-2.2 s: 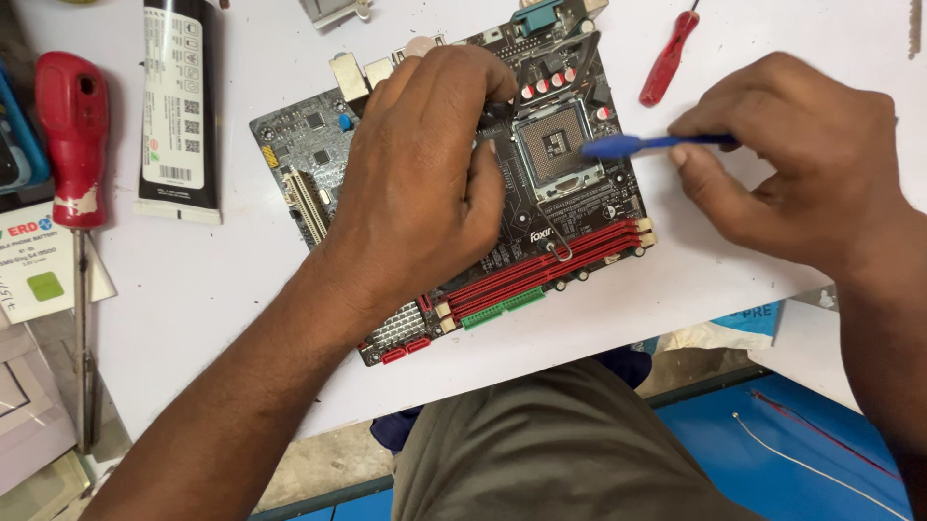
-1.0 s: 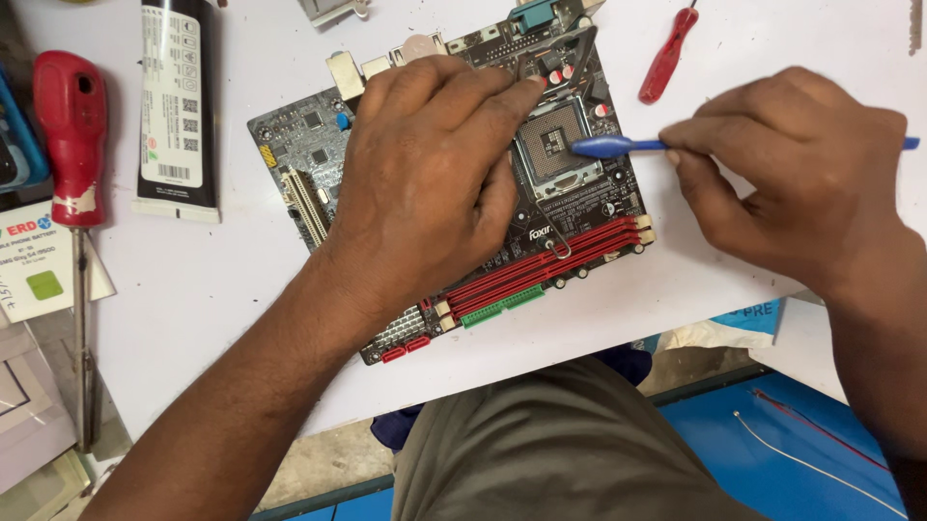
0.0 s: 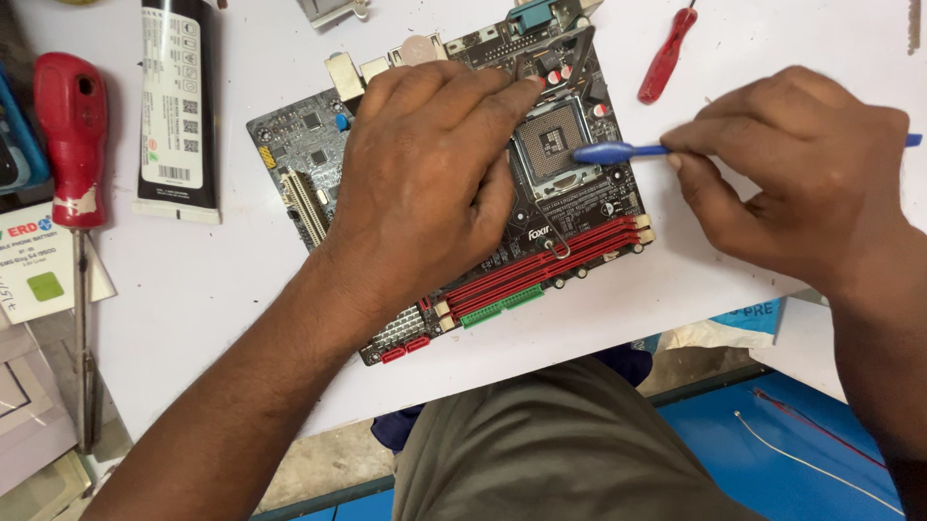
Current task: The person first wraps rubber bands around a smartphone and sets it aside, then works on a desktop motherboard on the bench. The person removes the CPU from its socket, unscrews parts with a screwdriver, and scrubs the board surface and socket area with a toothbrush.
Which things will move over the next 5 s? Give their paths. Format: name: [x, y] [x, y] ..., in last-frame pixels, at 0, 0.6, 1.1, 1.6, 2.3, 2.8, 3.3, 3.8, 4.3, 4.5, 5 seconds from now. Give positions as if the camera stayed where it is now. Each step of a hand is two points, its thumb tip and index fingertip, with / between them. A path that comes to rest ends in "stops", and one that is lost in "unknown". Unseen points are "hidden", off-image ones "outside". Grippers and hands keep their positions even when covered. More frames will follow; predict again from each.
blue toothbrush: [724, 148] [716, 122] [716, 143] [686, 147] [674, 136] [667, 113] [698, 116] [705, 154] [682, 172] [617, 170] [560, 173]
left hand: [491, 149]/[527, 82] [493, 151]/[530, 83] [494, 150]/[532, 86] [483, 149]/[532, 85] [488, 151]/[534, 85] [484, 153]/[527, 90] [411, 117]/[457, 68] [422, 91]/[420, 43] [426, 99]/[417, 57] [432, 105]/[418, 53] [437, 107]/[417, 56]
right hand: [686, 146]/[676, 137] [681, 123]/[674, 115] [668, 153]/[664, 138] [641, 157]/[635, 145] [633, 147]/[624, 132] [627, 119]/[626, 108] [679, 117]/[671, 108] [696, 164]/[678, 142] [660, 186]/[640, 163] [593, 186]/[569, 168] [537, 193]/[510, 182]

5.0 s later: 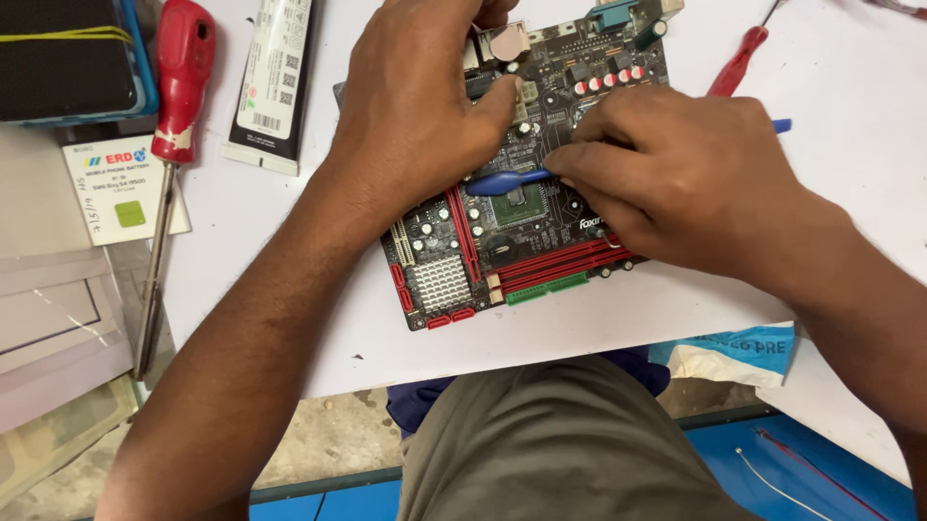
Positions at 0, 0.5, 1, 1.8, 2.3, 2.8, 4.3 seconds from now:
blue toothbrush: [616, 159] [674, 159] [635, 180] [637, 170] [692, 166] [629, 180] [660, 158]
left hand: [500, 82]/[492, 26] [500, 82]/[488, 30] [524, 92]/[496, 26] [523, 93]/[496, 24] [511, 97]/[491, 31] stops
right hand: [589, 178]/[565, 163] [640, 174]/[617, 156] [608, 198]/[586, 187] [611, 191]/[588, 180] [659, 186]/[635, 175] [603, 200]/[576, 193] [630, 177]/[603, 160]

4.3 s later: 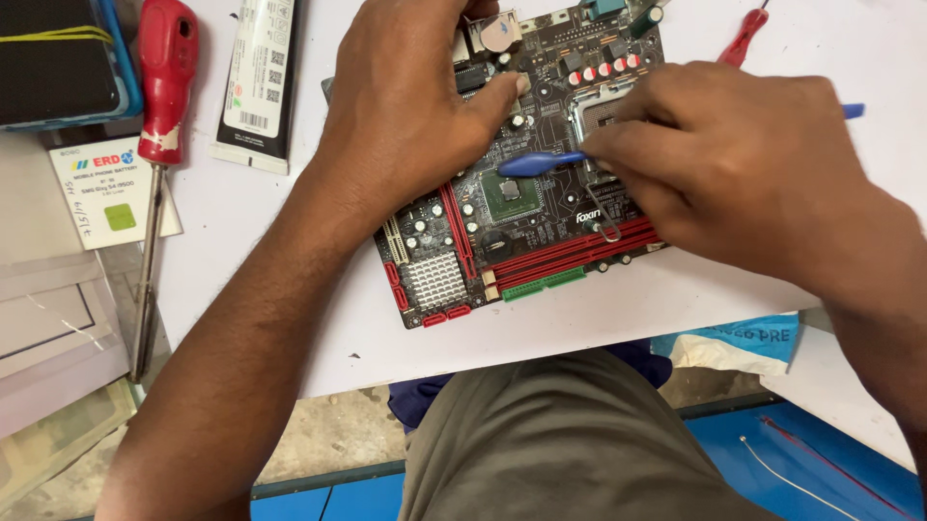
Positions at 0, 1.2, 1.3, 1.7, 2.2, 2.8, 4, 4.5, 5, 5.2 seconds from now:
blue toothbrush: [659, 142] [725, 252] [696, 279] [608, 260] [596, 246] [620, 281] [586, 243] [580, 254] [588, 269] [582, 278]
desktop motherboard: [504, 161] [513, 144] stops
left hand: [511, 87]/[488, 11] [529, 95]/[482, 8] [530, 95]/[484, 7] [531, 95]/[486, 9] [514, 73]/[479, 9] stops
right hand: [629, 163]/[601, 146] [708, 280]/[677, 212] [682, 289]/[650, 221] [603, 281]/[590, 227] [592, 258]/[590, 229] [615, 284]/[609, 267] [587, 252]/[579, 233] [583, 264]/[574, 245] [588, 281]/[580, 262] [585, 285]/[575, 267]

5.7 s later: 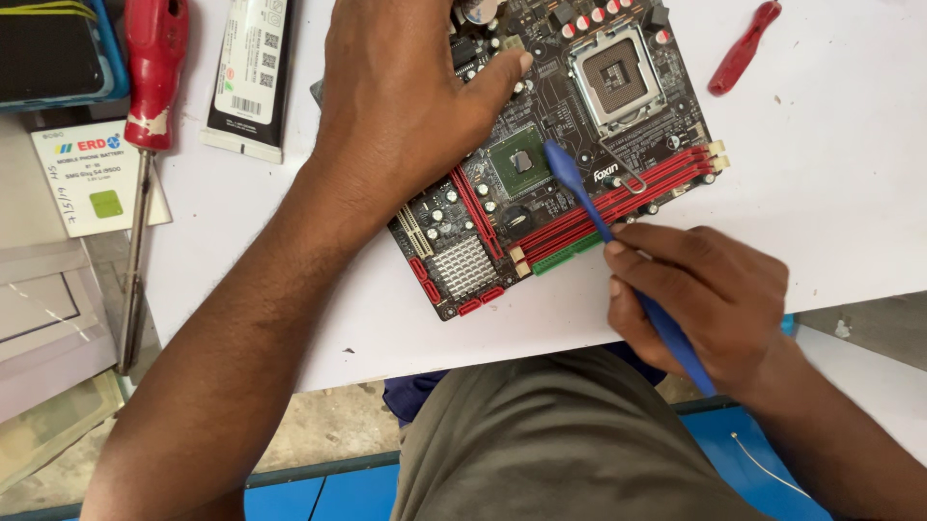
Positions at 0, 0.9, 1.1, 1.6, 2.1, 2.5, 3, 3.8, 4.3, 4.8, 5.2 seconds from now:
blue toothbrush: [624, 260] [608, 277] [588, 272] [611, 239] [616, 259] [600, 241] [619, 276] [583, 278] [577, 265] [619, 292] [643, 289]
right hand: [624, 266]/[615, 248] [608, 283]/[597, 263] [591, 282]/[578, 261] [612, 243]/[604, 224] [614, 262]/[607, 246] [599, 247]/[592, 229] [613, 276]/[607, 258] [584, 287]/[573, 265] [579, 275]/[567, 255] [615, 295]/[606, 275] [641, 289]/[628, 270]

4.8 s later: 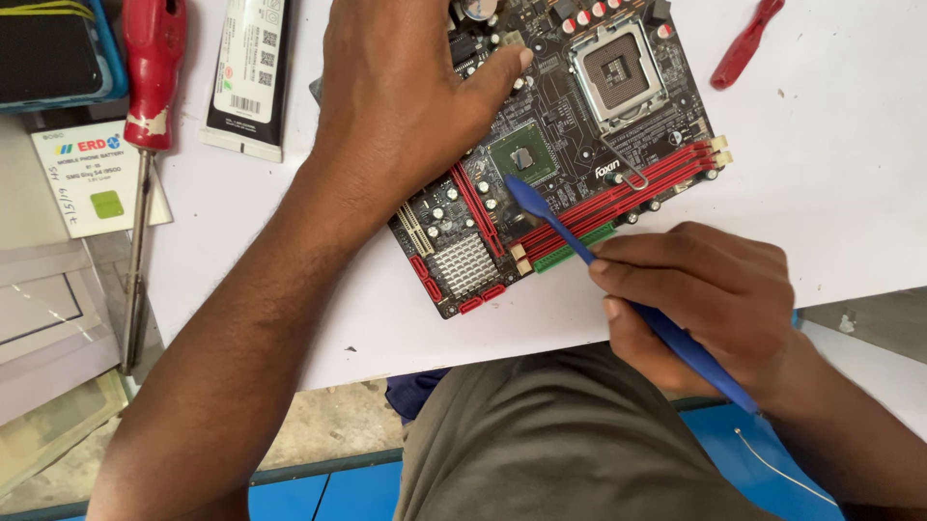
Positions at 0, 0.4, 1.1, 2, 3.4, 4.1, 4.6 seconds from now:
blue toothbrush: [620, 287] [645, 283] [618, 246] [519, 231] [581, 326] [578, 330] [542, 344]
desktop motherboard: [517, 133] [517, 134] [517, 133] [516, 129] [527, 110] stops
left hand: [516, 59]/outside [517, 60]/outside [508, 39]/outside outside/[422, 25] outside/[443, 18] [475, 4]/outside [475, 10]/outside
right hand: [616, 290]/[606, 270] [642, 284]/[629, 265] [608, 253]/[602, 232] [518, 243]/[502, 221] [574, 328]/[567, 313] [569, 327]/[576, 322] [538, 352]/[543, 339]

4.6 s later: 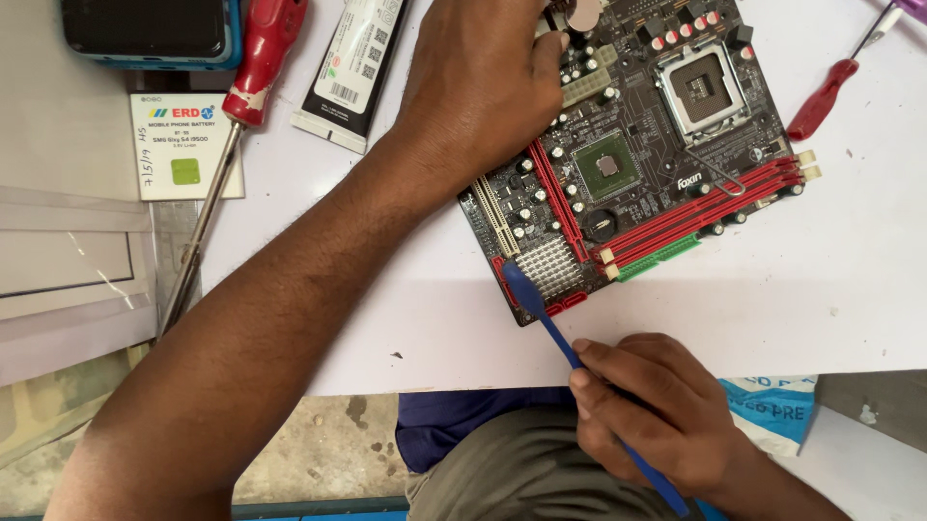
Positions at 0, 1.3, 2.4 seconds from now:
blue toothbrush: [588, 382] [612, 385] [642, 377]
left hand: [557, 41]/[554, 15] [555, 39]/[548, 26] [547, 43]/[530, 38]
right hand: [582, 391]/[592, 377] [608, 382]/[625, 372] [622, 370]/[635, 374]

